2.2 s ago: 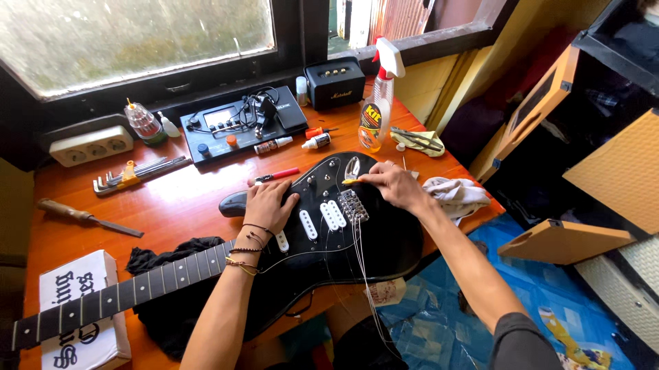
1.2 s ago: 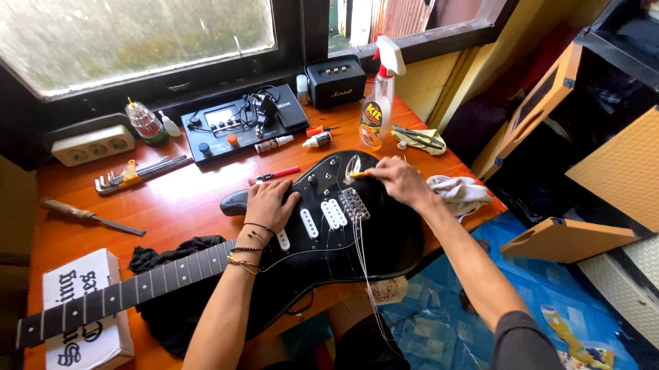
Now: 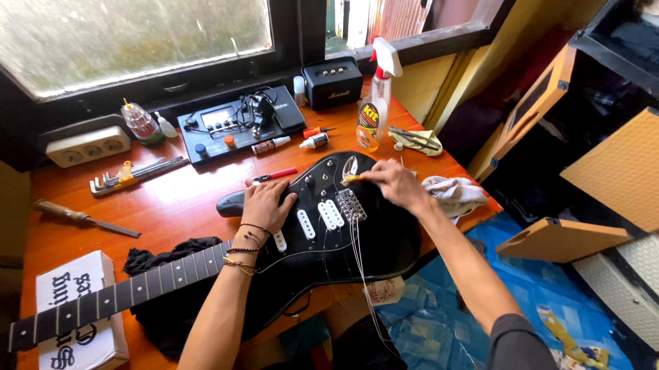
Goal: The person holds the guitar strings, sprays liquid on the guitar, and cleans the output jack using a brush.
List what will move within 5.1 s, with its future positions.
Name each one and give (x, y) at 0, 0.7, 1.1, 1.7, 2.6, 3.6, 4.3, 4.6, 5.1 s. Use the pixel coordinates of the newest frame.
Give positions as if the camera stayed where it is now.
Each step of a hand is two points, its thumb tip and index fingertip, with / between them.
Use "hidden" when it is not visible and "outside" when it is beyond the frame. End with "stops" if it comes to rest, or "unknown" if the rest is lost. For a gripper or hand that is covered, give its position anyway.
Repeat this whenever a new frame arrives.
right hand: (371, 180)/(361, 178) (373, 176)/(363, 174) (370, 178)/(360, 177) (369, 183)/(360, 179) (377, 174)/(366, 170) (365, 178)/(363, 190) (360, 180)/(357, 190) (357, 182)/(354, 182) (355, 180)/(356, 185)

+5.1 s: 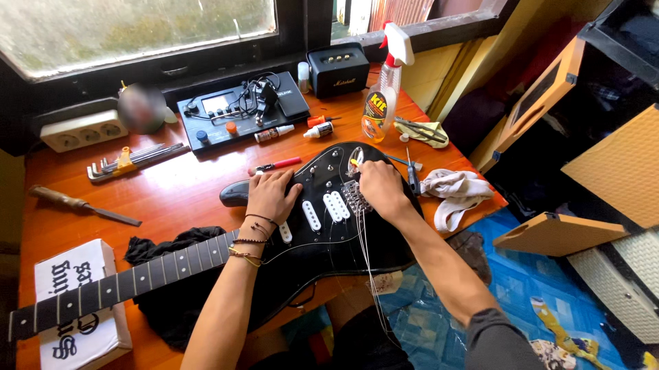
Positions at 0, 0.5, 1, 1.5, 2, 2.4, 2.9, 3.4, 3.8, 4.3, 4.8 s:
right hand: (363, 172)/(363, 177) (363, 178)/(360, 185) (361, 174)/(363, 182) (361, 169)/(363, 174) (354, 156)/(356, 150) (367, 173)/(361, 172) (369, 170)/(368, 182) (365, 171)/(362, 179) (370, 174)/(369, 184) (367, 175)/(364, 173) (364, 171)/(362, 170)

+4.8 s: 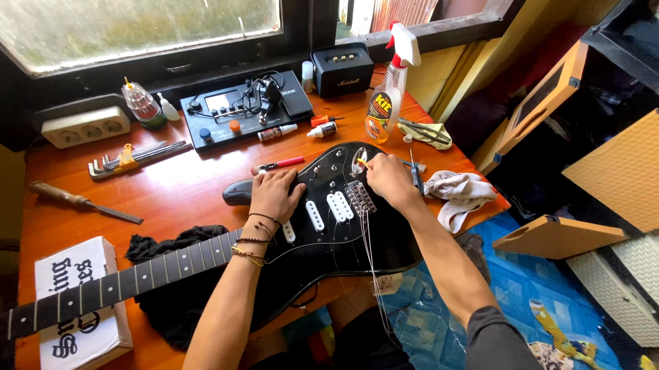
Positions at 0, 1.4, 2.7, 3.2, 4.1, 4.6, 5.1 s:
yellow toothbrush: (362, 162) hidden (365, 163) (367, 164) (361, 163) (364, 155) (370, 146)
right hand: (369, 170)/(366, 170) (344, 163)/(345, 164) (371, 172)/(371, 175) (373, 170)/(371, 173) (370, 172)/(364, 174) (375, 166)/(366, 158) (379, 156)/(373, 149)

